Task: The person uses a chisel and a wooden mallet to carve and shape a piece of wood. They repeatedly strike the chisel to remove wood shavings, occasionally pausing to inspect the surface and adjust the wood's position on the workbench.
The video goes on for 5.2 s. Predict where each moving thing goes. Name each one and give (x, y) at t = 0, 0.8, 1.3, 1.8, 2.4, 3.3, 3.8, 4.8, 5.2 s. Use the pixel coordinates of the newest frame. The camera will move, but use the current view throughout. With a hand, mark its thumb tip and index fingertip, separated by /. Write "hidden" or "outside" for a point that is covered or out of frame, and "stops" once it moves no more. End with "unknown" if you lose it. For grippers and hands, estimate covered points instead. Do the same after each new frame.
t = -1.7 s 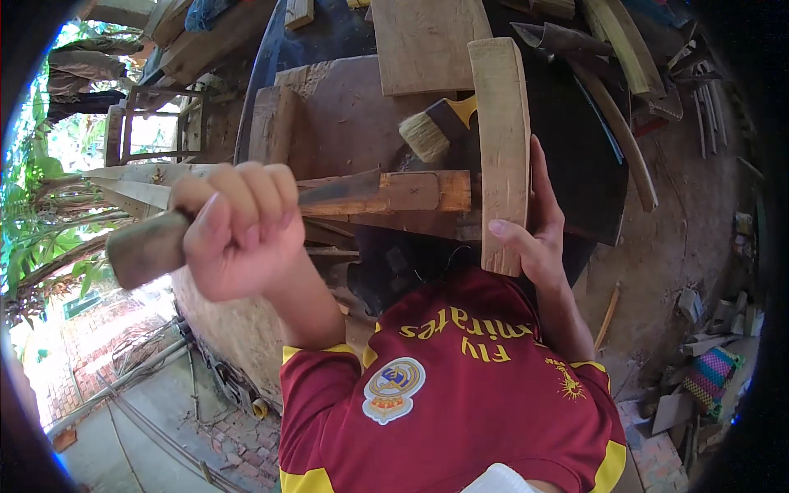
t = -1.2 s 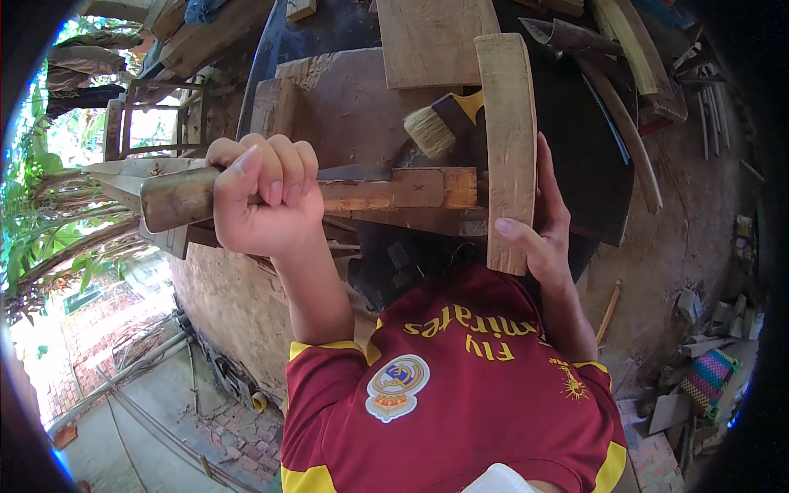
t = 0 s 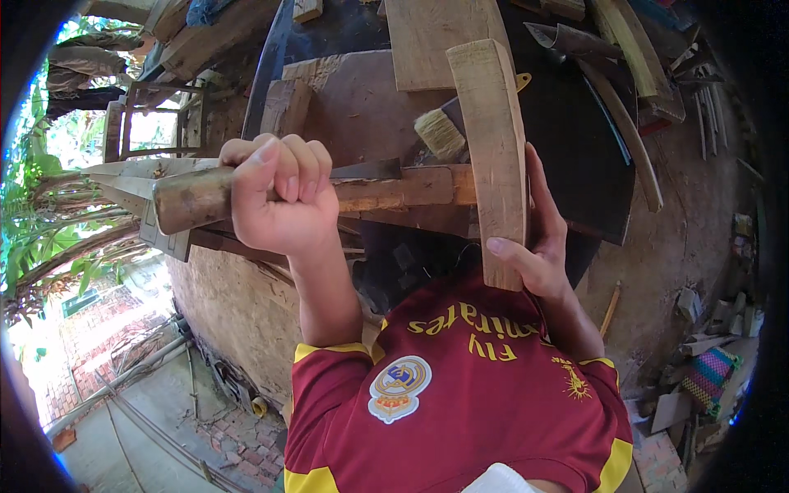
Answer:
chisel with wooden handle: (276, 186) (324, 96) (366, 57) (423, 56) (523, 137) (522, 144) (517, 147) (506, 147) (496, 144)
long wooden block mallet: (496, 160) hidden hidden hidden hidden (736, 227) (726, 245) (700, 227) (637, 176)
left hand: (257, 147)/(262, 185) (377, 67)/(370, 89) (427, 52)/(417, 77) (483, 66)/(461, 90) (574, 137)/(550, 113) (567, 155)/(549, 137) (566, 161)/(550, 145) (552, 167)/(539, 147) (541, 149)/(525, 130)

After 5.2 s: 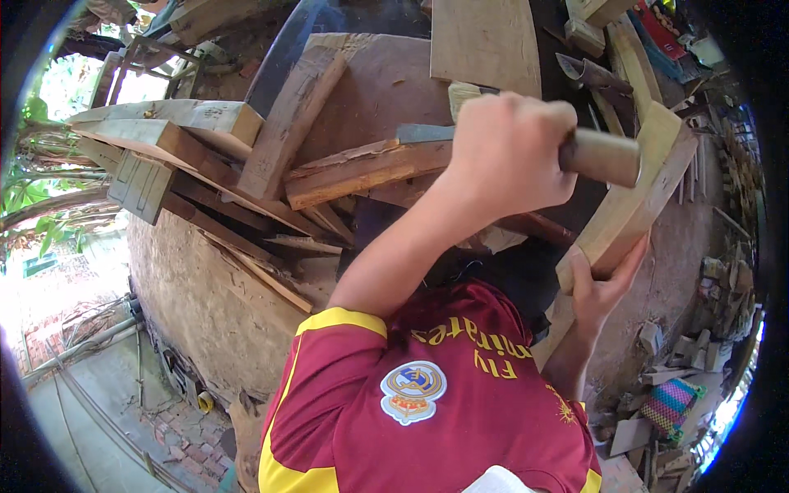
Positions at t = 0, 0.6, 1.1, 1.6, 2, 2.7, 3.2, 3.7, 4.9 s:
chisel with wooden handle: (520, 143) (288, 99) (289, 104) (379, 46) (449, 54) (226, 119) (247, 259) (325, 222) (128, 175)
long wooden block mallet: (631, 197) (587, 185) (589, 184) (692, 131) (641, 46) (586, 148) (522, 164) (541, 178) (571, 173)
orange-brown wood workpiece: (380, 166) (380, 166) (380, 166) (380, 166) (380, 166) (380, 166) (380, 166) (391, 155) (320, 125)
left hand: (561, 154)/(550, 134) (309, 43)/(297, 84) (310, 43)/(304, 88) (429, 22)/(424, 47) (497, 35)/(474, 33) (211, 60)/(230, 96) (315, 198)/(280, 217) (373, 201)/(341, 194) (82, 117)/(117, 160)
right hand: (577, 248)/(638, 222) (543, 249)/(602, 203) (545, 248)/(604, 204) (642, 199)/(713, 177) (642, 152)/(708, 109) (540, 231)/(595, 165) (490, 243)/(533, 173) (503, 254)/(544, 188) (536, 240)/(573, 184)

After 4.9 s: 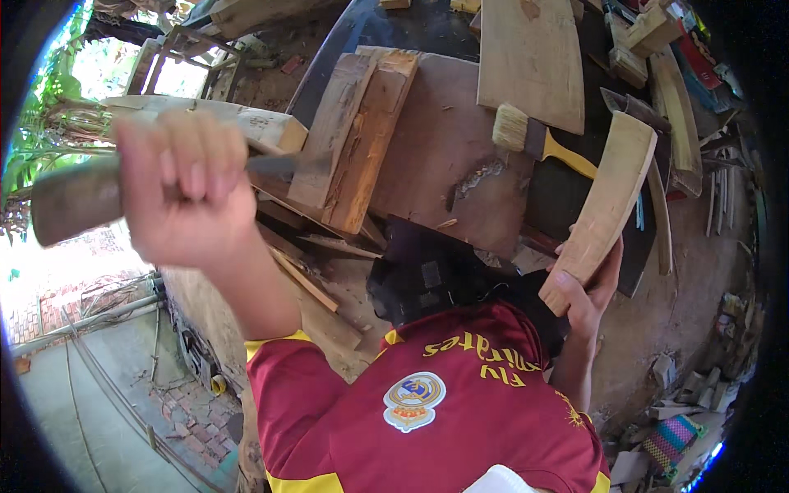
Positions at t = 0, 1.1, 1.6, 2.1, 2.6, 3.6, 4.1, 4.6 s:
chisel with wooden handle: (185, 182) (293, 60) (311, 47) (353, 22) (364, 18) (475, 78) (305, 51) (361, 57)
long wooden block mallet: (607, 210) (611, 215) (609, 214) (671, 165) hidden (726, 151) (669, 133) (471, 139)
orange-brown wood workpiece: (374, 142) (374, 142) (374, 142) (374, 142) (374, 142) (374, 142) (404, 140) (416, 179)
left hand: (134, 119)/(173, 166) (312, 11)/(296, 44) (333, 7)/(325, 31) (411, 15)/(400, 36) (413, 17)/(401, 39) (512, 79)/(499, 65) (341, 0)/(326, 35) (432, 34)/(410, 66)

